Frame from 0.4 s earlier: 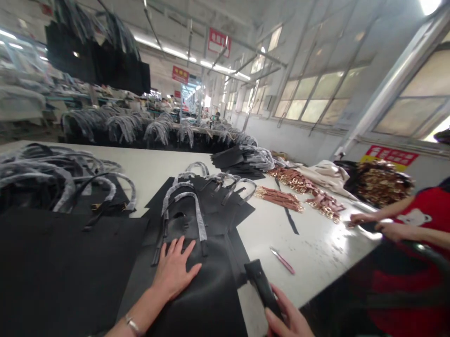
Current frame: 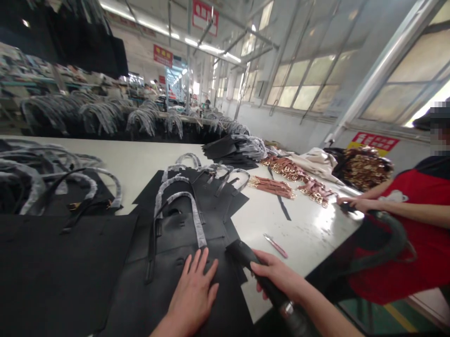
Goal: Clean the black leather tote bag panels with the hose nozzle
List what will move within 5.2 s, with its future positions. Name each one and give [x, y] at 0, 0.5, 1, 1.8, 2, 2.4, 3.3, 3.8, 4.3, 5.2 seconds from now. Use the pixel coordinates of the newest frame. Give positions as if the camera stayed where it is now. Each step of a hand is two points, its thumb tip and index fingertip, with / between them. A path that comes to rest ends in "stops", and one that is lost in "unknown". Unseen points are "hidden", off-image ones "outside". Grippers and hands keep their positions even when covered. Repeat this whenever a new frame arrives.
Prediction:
black hose nozzle: [255, 267] [245, 250] [240, 229] [226, 205] [233, 213] [235, 267] [228, 261] [235, 270] [236, 268] [244, 262]
black leather tote panel with handle: [179, 300] [179, 300] [179, 300] [179, 300] [179, 300] [185, 308] [194, 309] [204, 309] [201, 308] [204, 319]
left hand: [214, 283]/[219, 261] [214, 286]/[220, 261] [207, 275]/[213, 256] [206, 269]/[213, 254] [198, 260]/[202, 242] [198, 250]/[194, 245] [204, 238]/[201, 249] [208, 236]/[207, 244] [214, 243]/[213, 242] [210, 238]/[210, 244]
right hand: [249, 264]/[244, 256] [237, 243]/[239, 247] [234, 222]/[234, 222] [222, 201]/[224, 203] [228, 207]/[228, 209] [236, 271]/[234, 257] [225, 259]/[224, 247] [232, 263]/[229, 251] [239, 270]/[234, 257] [242, 258]/[239, 247]

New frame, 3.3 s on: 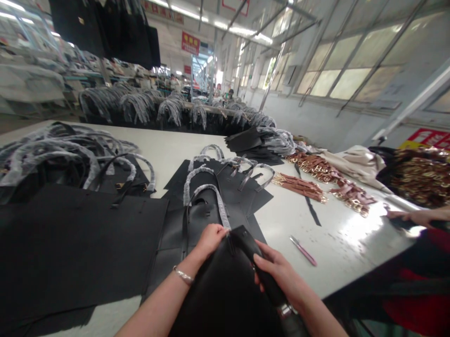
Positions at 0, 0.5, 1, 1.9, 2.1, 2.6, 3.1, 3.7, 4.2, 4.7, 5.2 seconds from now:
black hose nozzle: [256, 259] [264, 270] [265, 269] [274, 264] [307, 275] outside [312, 292] [267, 264] [274, 249] [236, 278] [232, 268]
black leather tote panel with handle: [218, 295] [227, 297] [226, 297] [228, 307] [226, 303] [233, 282] [244, 311] [236, 305] stops
left hand: [229, 231]/[225, 241] [234, 229]/[232, 237] [240, 237]/[238, 237] [235, 232]/[235, 238] [233, 229]/[233, 232] [239, 211]/[236, 207] [268, 308]/[264, 273] [268, 323]/[264, 291] [260, 318]/[261, 289] [215, 269]/[208, 248] [216, 271]/[206, 247]
right hand: [255, 258]/[250, 244] [263, 263]/[257, 249] [270, 272]/[262, 256] [274, 260]/[267, 246] [306, 270]/[297, 256] outside/[348, 328] [314, 299]/[306, 283] [263, 261]/[260, 250] [267, 248]/[267, 235] [234, 282]/[230, 262] [229, 267]/[225, 254]

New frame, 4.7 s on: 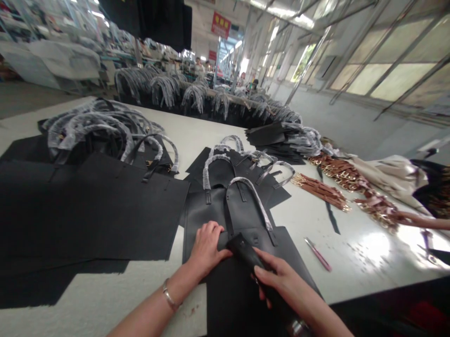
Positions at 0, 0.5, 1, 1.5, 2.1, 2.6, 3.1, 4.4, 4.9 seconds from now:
black hose nozzle: [253, 262] [250, 252] [285, 258] [287, 254] [276, 252] [257, 251] [228, 250] [248, 253] [317, 287]
black leather tote panel with handle: [250, 290] [250, 290] [250, 290] [250, 290] [250, 290] [248, 285] [241, 285] [246, 309] [230, 321]
left hand: [230, 251]/[224, 232] [230, 253]/[222, 230] [231, 251]/[222, 233] [232, 251]/[225, 233] [232, 251]/[226, 232] [212, 247]/[211, 231] [210, 250]/[211, 238] [218, 262]/[221, 255] unknown
right hand: [252, 265]/[246, 247] [248, 251]/[243, 239] [286, 255]/[282, 248] [287, 250]/[282, 243] [277, 248]/[273, 240] [262, 259]/[260, 243] [228, 257]/[228, 238] [246, 262]/[249, 236] [316, 309]/[308, 271]

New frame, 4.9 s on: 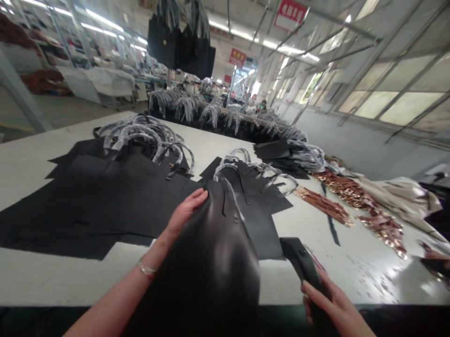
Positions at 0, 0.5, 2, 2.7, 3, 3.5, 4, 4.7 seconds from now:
black hose nozzle: [305, 270] [314, 277] [244, 263] [231, 249] [225, 241] [218, 242] [199, 245] [221, 225]
black leather tote panel with handle: [232, 282] [220, 287] [201, 287] [198, 274] stops
right hand: [301, 279]/[300, 262] [311, 288]/[309, 276] [243, 272]/[242, 254] [227, 253]/[225, 245] [220, 244]/[218, 237] [212, 244]/[212, 232] [197, 255]/[192, 240] [218, 238]/[222, 219]

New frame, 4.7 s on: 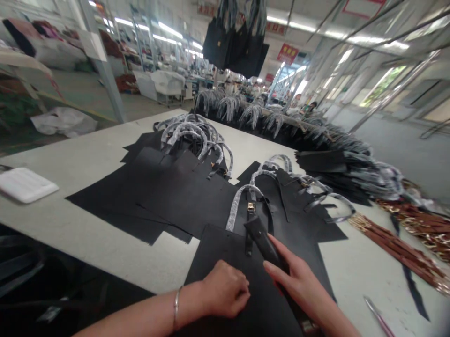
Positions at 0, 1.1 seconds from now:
black hose nozzle: [266, 246] [290, 284]
black leather tote panel with handle: [239, 290] [247, 312]
left hand: [249, 288]/[246, 287] [246, 272]/[243, 274]
right hand: [265, 263]/[266, 238] [291, 302]/[291, 275]

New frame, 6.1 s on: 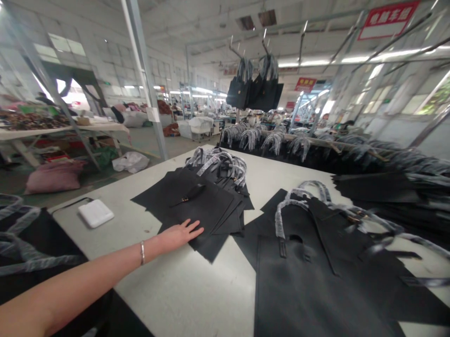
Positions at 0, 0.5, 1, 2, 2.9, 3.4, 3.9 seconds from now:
black hose nozzle: hidden hidden hidden [251, 223] [260, 233] [290, 298] outside
left hand: [182, 232]/[203, 230] [214, 228]/[221, 217] [225, 228]/[228, 219] [228, 229]/[230, 218] [226, 227]/[231, 220] [225, 222]/[231, 216] outside/[284, 313]

